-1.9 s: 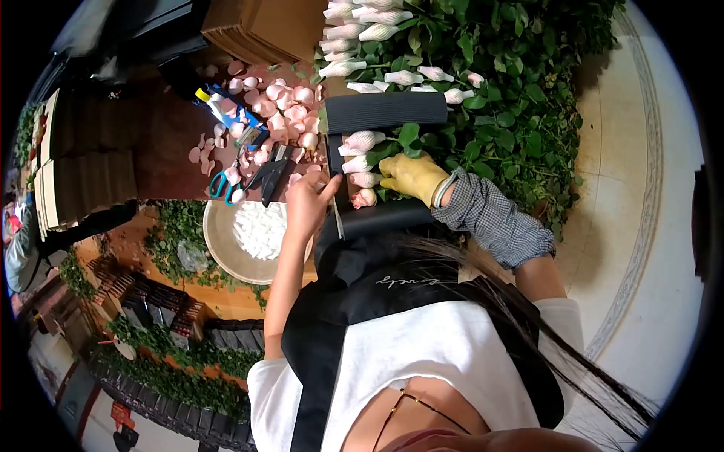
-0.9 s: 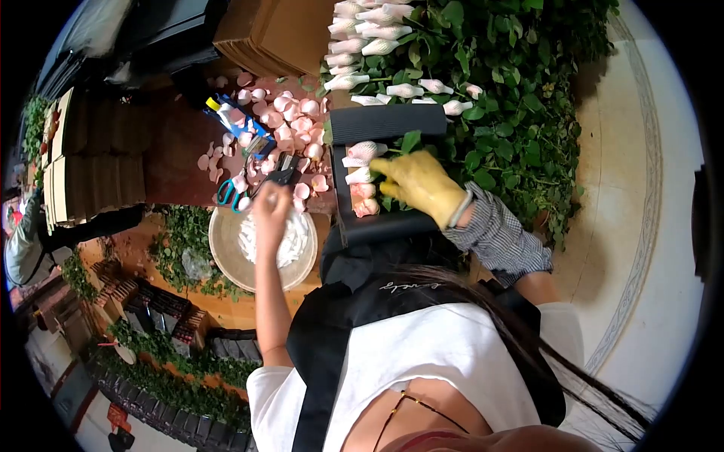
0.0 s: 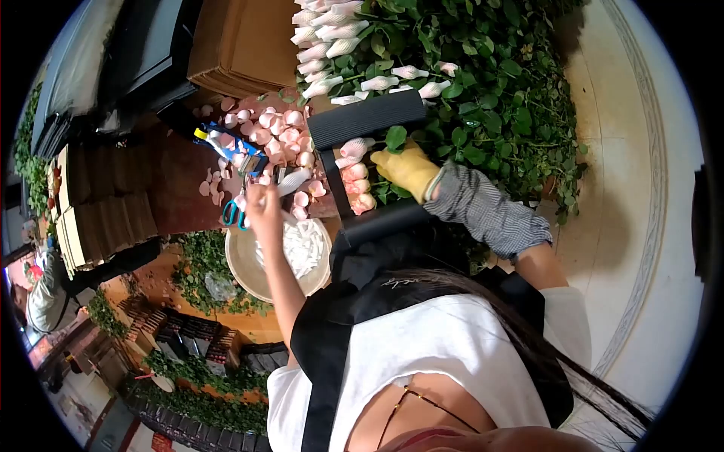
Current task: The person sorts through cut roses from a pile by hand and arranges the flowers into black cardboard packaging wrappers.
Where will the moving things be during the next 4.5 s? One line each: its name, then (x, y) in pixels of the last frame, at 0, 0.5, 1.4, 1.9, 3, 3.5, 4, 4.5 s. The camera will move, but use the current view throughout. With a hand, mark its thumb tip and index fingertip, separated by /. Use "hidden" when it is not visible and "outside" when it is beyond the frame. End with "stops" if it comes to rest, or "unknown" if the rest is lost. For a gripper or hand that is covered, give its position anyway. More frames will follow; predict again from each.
open pink rose: (358, 148) (360, 147) (358, 148) (352, 151) (375, 154) (381, 159) (386, 163) (388, 170)
left hand: (275, 186)/(280, 187) (345, 162)/(339, 168) (341, 169)/(333, 172) (272, 236)/(267, 232) (363, 165)/(359, 160) (378, 171)/(369, 157) (387, 177)/(373, 170) (371, 167)/(363, 163)
right hand: (375, 161)/(382, 147) (382, 139)/(384, 144) (379, 139)/(382, 137) (381, 172)/(372, 159) (389, 165)/(384, 150) (391, 168)/(385, 150) (399, 173)/(392, 152) (398, 179)/(390, 158)

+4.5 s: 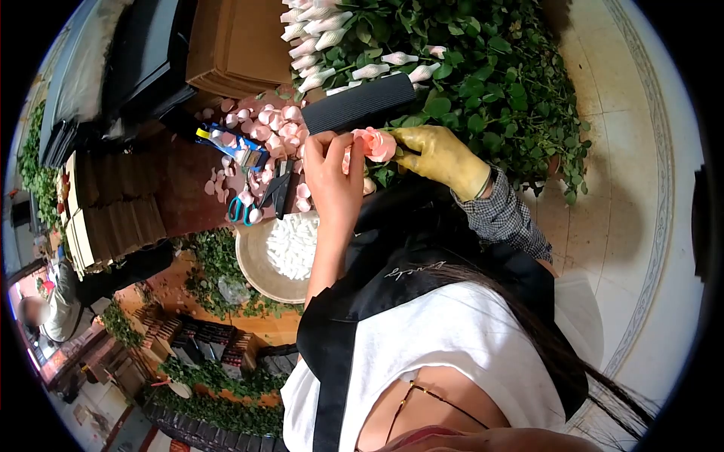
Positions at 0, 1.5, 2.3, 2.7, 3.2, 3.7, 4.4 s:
open pink rose: (379, 146) (378, 148) (370, 154) (344, 137) stops
left hand: (361, 144)/(353, 140) (370, 160)/(359, 146) (284, 172)/(281, 173) (297, 208)/(294, 205) (325, 178)/(329, 178) (336, 180)/(336, 173) (372, 175)/(361, 169)
right hand: (391, 156)/(381, 137) (392, 157)/(381, 139) (389, 154)/(378, 140) (362, 144)/(353, 128) (366, 163)/(364, 154) (364, 187)/(373, 167) (368, 162)/(374, 160)

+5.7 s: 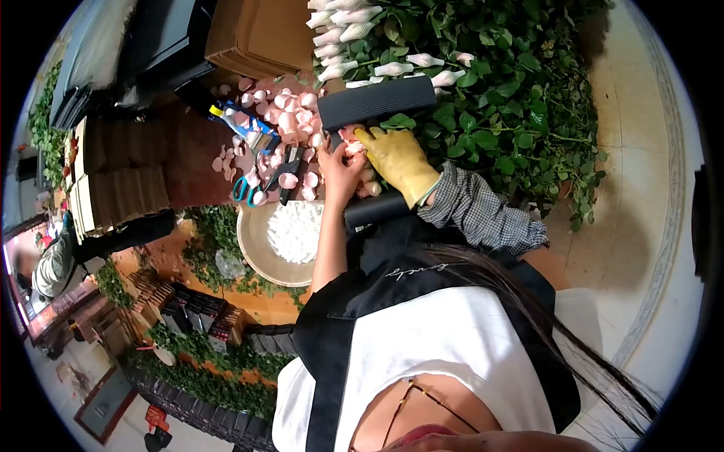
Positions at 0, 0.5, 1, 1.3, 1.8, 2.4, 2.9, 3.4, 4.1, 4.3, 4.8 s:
black corrugated cardboard wrapper: (379, 209) (384, 212) (401, 179) (376, 168) (369, 163) (374, 166) (392, 169) (409, 148) stops
small brown cardboard piece: hidden hidden hidden hidden (78, 209) (264, 197) (368, 166) (377, 161) stops
left hand: (362, 155)/(346, 144) (363, 154)/(342, 141) (356, 160)/(343, 142) (262, 178)/(273, 173) (95, 210)/(79, 204) (244, 192)/(248, 181) (357, 156)/(346, 163) (385, 204)/(379, 181) (387, 205)/(380, 182) stops
right hand: (371, 151)/(361, 131) (424, 213)/(403, 197) (488, 249)/(426, 193) (383, 166)/(360, 135) (377, 163)/(356, 134) (375, 161)/(361, 138) (387, 168)/(380, 147) (482, 130)/(484, 105) (531, 105)/(538, 108) (507, 91)/(510, 88) unknown

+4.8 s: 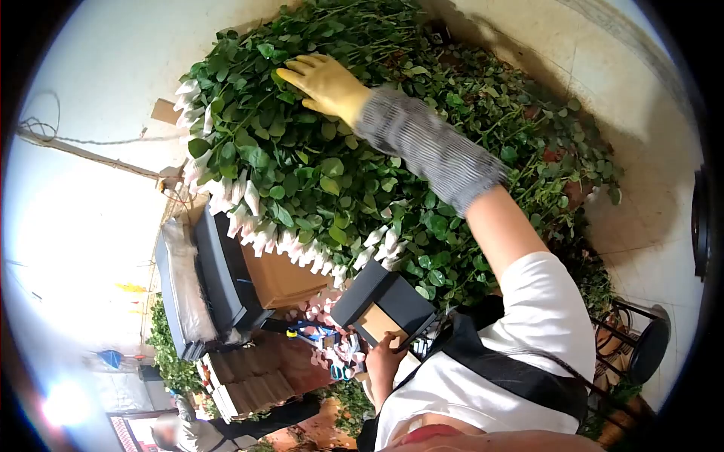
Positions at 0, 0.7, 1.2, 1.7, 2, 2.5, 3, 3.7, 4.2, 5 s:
bunch of sleeved roses: (277, 141) (276, 151) (293, 166) (356, 204) (368, 196) (427, 214) (414, 207) (396, 199) stops
right hand: (307, 92)/(284, 68) (344, 118)/(326, 97) (336, 110)/(327, 90) (399, 167)/(398, 167) (416, 161)/(418, 160) (471, 193)/(471, 192) (419, 199)/(413, 189) (405, 179)/(394, 158) (407, 146)/(410, 135) (297, 154)/(290, 156)

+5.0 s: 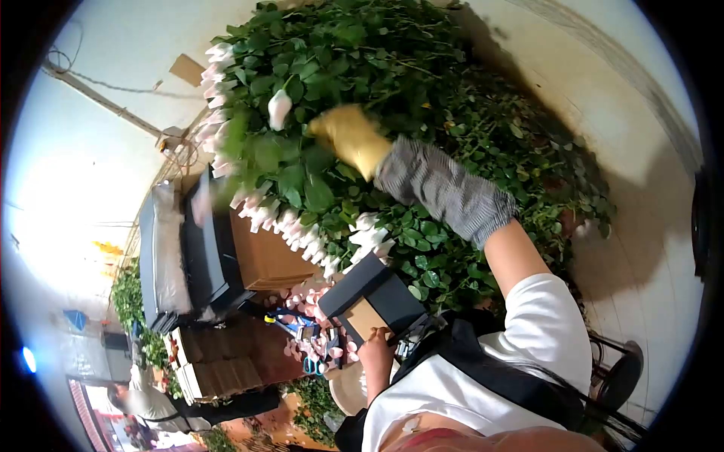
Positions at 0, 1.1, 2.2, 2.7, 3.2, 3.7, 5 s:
leafy long-stemmed rose: (294, 158) (426, 300) stops
sleeved rose stems: hidden hidden (353, 173) (356, 211) (359, 222) (374, 206) (375, 189)
left hand: (395, 338)/(388, 332) (375, 344)/(375, 329) stops
right hand: (322, 132)/(314, 133) (460, 126)/(456, 122) (384, 154)/(378, 138) (398, 187)/(381, 166) (386, 191)/(384, 192) (418, 147)/(407, 140) (384, 132)/(381, 115)

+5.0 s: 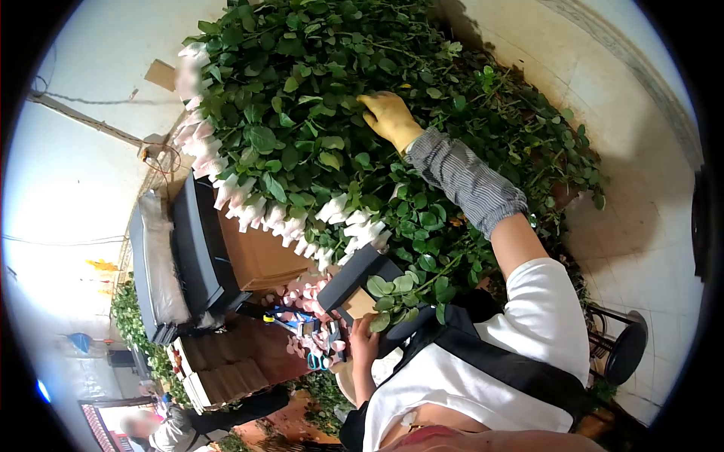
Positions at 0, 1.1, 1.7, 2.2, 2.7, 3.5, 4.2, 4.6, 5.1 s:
sleeved pink rose: hidden (272, 79) (384, 161) (398, 176) (381, 164) hidden hidden hidden hidden
leafy long-stemmed rose: hidden hidden hidden hidden hidden (377, 252) (408, 278) (412, 284) (404, 281)
right hand: (367, 116)/(362, 99) (319, 55)/(305, 46) (413, 144)/(415, 140) (438, 161)/(430, 152) (426, 152)/(412, 135) (409, 210)/(396, 218) (450, 247)/(442, 245) (465, 263)/(457, 264) (453, 258)/(443, 249)

